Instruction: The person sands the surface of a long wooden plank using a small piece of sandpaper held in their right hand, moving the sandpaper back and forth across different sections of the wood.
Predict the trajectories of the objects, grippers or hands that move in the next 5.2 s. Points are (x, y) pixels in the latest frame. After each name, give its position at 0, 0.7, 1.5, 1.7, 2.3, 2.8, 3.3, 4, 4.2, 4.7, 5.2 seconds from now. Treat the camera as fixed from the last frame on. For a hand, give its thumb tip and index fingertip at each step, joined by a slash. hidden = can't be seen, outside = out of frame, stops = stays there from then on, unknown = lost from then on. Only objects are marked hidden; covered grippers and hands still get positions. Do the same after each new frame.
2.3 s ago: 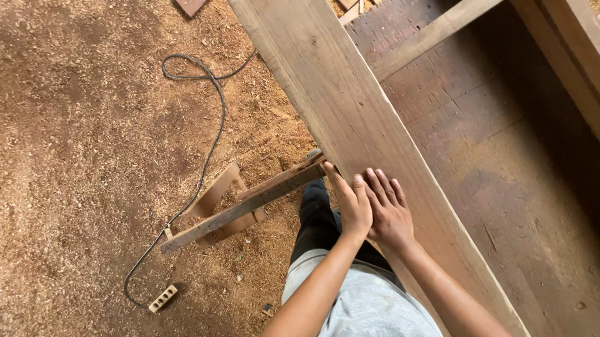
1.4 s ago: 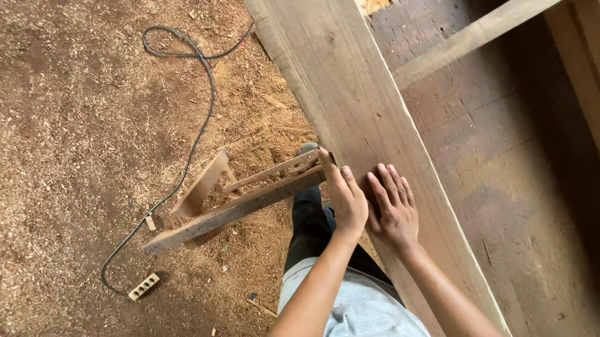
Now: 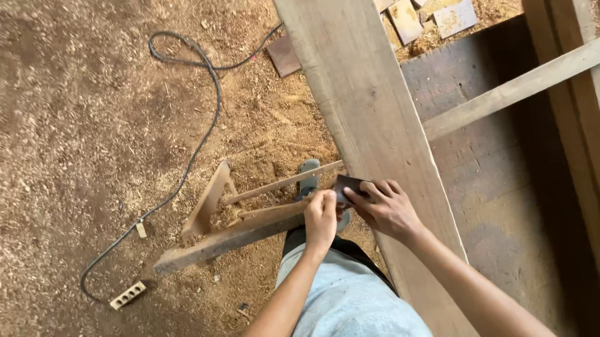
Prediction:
small dark piece of sandpaper: (350, 189) (344, 185) (347, 175) (326, 144) (355, 188) (363, 201) (371, 232) (397, 258) (407, 261) (394, 287) (418, 315)
left hand: (332, 195)/(337, 197) (332, 184)/(335, 188) (333, 176)/(333, 191) (313, 150)/(314, 163) (342, 188)/(334, 197) (348, 195)/(344, 199) (355, 225)/(343, 233) (378, 234)/(380, 221) (382, 240)/(397, 218) (386, 261)/(399, 250) (397, 283)/(409, 279)
right hand: (357, 208)/(345, 188) (347, 190)/(328, 174) (347, 182)/(334, 170) (337, 169)/(321, 155) (353, 198)/(341, 178) (361, 210)/(351, 188) (366, 249)/(363, 228) (386, 267)/(399, 248) (396, 276)/(413, 258) (373, 291)/(394, 278) (403, 309)/(413, 306)

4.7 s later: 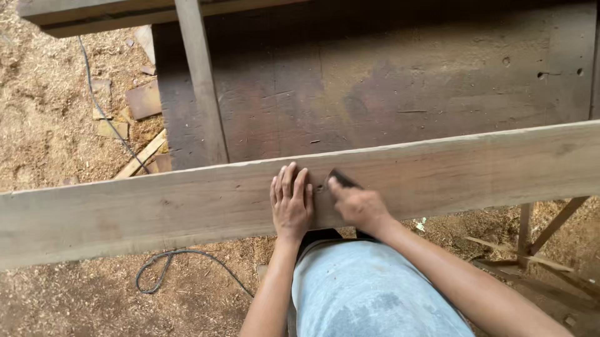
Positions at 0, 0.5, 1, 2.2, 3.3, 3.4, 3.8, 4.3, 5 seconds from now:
small dark piece of sandpaper: (342, 182) (390, 158) (380, 163) (401, 161) (425, 164) (390, 175) (404, 170) (420, 158) (412, 166)
left hand: (309, 187)/(303, 170) (332, 184)/(333, 170) (346, 180)/(352, 166) (347, 178)/(349, 167) (363, 177)/(364, 166) (366, 177)/(367, 165) (369, 174)/(370, 164) (376, 174)/(387, 164) (368, 170)/(375, 164)
right hand: (338, 203)/(332, 180) (376, 173)/(380, 159) (376, 174)/(374, 161) (405, 174)/(396, 169) (412, 171)/(405, 171) (402, 176)/(394, 184) (419, 172)/(407, 175) (403, 172)/(398, 180) (414, 170)/(406, 161)

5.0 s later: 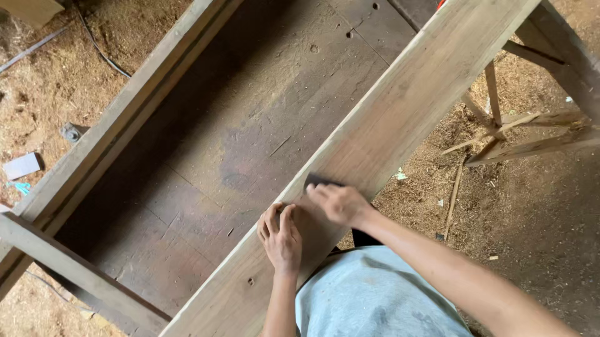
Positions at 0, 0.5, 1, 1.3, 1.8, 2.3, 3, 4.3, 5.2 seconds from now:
small dark piece of sandpaper: (319, 184) (372, 137) (383, 124) (399, 95) (402, 102) (381, 147) (402, 119) (384, 140) (399, 126)
left hand: (288, 218)/(289, 209) (321, 208)/(314, 189) (361, 181)/(352, 160) (367, 176)/(355, 153) (366, 171)/(356, 148) (364, 170)/(354, 148) (363, 172)/(354, 148) (363, 174)/(354, 154) (350, 177)/(346, 161)
right hand: (320, 190)/(312, 183) (357, 160)/(356, 148) (374, 140)/(369, 137) (385, 121)/(380, 124) (399, 118)/(394, 116) (399, 137)/(390, 143) (405, 128)/(391, 124) (398, 142)/(384, 141) (394, 145)/(392, 137)

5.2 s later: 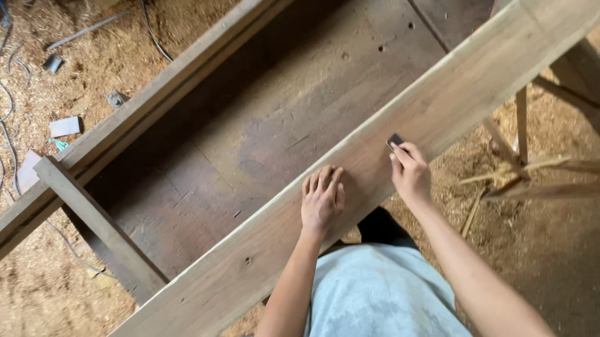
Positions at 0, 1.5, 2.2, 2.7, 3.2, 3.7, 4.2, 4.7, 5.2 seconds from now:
small dark piece of sandpaper: (397, 143) (375, 157) (406, 147) (383, 176) (374, 188) (428, 150) (426, 156) (433, 151) (461, 101)
left hand: (340, 187)/(338, 170) (348, 181)/(341, 172) (344, 171)/(341, 169) (344, 176)/(340, 172) (345, 184)/(344, 175) (362, 177)/(363, 162) (389, 172)/(385, 145) (402, 166)/(392, 138) (402, 164)/(395, 137)
right hand: (388, 161)/(388, 153) (382, 158)/(372, 155) (405, 165)/(399, 158) (392, 181)/(390, 181) (385, 192)/(376, 187) (421, 167)/(420, 158) (432, 168)/(428, 162) (441, 161)/(429, 157) (452, 116)/(441, 108)

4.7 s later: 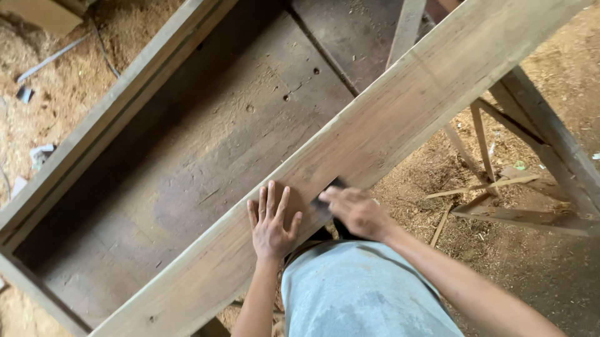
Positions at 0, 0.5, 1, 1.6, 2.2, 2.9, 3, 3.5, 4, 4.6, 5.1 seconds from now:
small dark piece of sandpaper: (329, 198) (351, 147) (321, 162) (327, 148) (305, 171) (327, 144) (308, 158) (309, 183) (321, 179) (334, 157) (320, 148)
left hand: (300, 214)/(287, 187) (300, 211)/(289, 186) (300, 207)/(290, 183) (299, 207)/(284, 183) (297, 209)/(283, 186) (287, 207)/(282, 186) stops
right hand: (336, 208)/(326, 204) (342, 164)/(333, 155) (329, 171)/(321, 165) (323, 164)/(316, 158) (312, 172)/(306, 173) (322, 164)/(311, 157) (319, 168)/(307, 161) (319, 184)/(307, 185) (328, 185)/(318, 184) (328, 170)/(320, 167) (322, 160)/(315, 152)

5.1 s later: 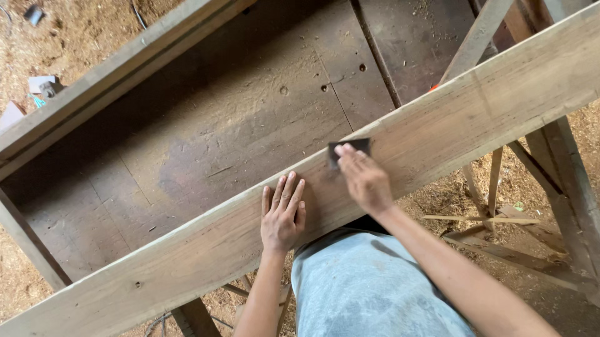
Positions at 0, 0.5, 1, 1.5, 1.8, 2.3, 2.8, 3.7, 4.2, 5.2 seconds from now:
small dark piece of sandpaper: (348, 153) (331, 177) (350, 154) (321, 183) (315, 184) (335, 163) (309, 195) (322, 216) (348, 185) (367, 183)
left hand: (300, 203)/(301, 181) (299, 203)/(300, 180) (294, 204)/(295, 182) (294, 208)/(290, 182) (294, 209)/(287, 179) (294, 208)/(286, 179) stops
right hand: (348, 166)/(341, 155) (335, 181)/(326, 172) (341, 173)/(335, 161) (324, 190)/(320, 177) (321, 188)/(317, 175) (324, 181)/(320, 172) (319, 194)/(316, 189) (328, 215)/(321, 208) (348, 196)/(342, 191) (366, 195)/(360, 186)

